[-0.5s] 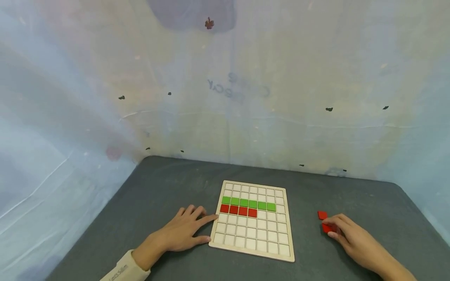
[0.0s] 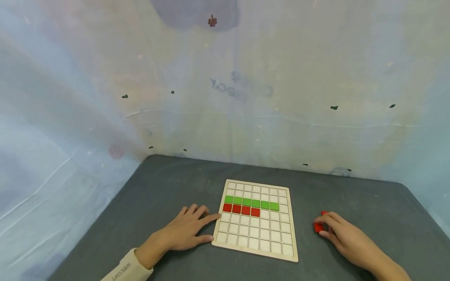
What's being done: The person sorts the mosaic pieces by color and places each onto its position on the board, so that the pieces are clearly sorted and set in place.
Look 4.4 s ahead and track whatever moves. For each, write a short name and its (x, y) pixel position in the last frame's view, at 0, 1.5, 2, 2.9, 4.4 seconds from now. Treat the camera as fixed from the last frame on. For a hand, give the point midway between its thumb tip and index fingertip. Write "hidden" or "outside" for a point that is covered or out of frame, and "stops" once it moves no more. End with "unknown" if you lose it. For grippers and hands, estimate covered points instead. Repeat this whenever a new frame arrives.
red square mosaic tile: (319, 227) (288, 215) (276, 212) (265, 212) (265, 213)
right hand: (313, 230) (282, 218) (271, 215) (260, 215) (280, 222)

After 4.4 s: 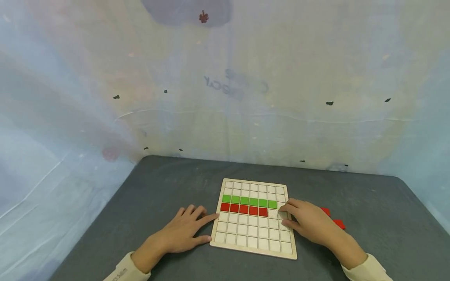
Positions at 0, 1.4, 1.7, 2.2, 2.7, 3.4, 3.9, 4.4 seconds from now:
red square mosaic tile: (340, 224) (340, 224) (339, 226) (339, 226) (341, 227) (337, 224) (327, 219) (317, 217)
right hand: (278, 220) (334, 231) (334, 231) (335, 230) (337, 230) (332, 227) (323, 223) (314, 218)

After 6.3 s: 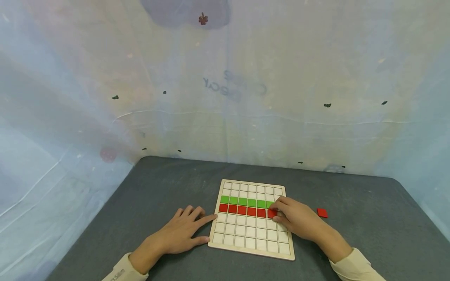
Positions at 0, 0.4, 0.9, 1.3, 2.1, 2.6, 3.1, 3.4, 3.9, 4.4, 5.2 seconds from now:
right hand: (269, 217) (268, 217) (268, 217) (267, 217) (275, 219) (296, 219) (318, 217) (318, 216) (318, 217) (319, 218) (314, 215)

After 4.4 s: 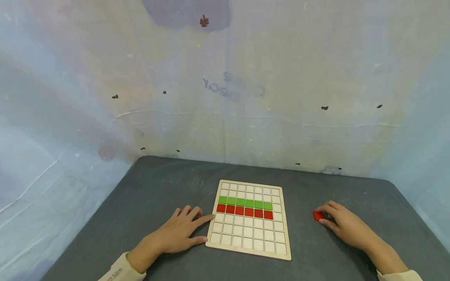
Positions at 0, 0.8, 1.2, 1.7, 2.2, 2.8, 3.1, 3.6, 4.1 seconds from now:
red square mosaic tile: (319, 215) (314, 213) (306, 212) (298, 211) (289, 211) (279, 214) stops
right hand: (315, 219) (310, 215) (303, 215) (295, 213) (285, 214) (275, 217) (274, 218) (273, 219) (278, 217)

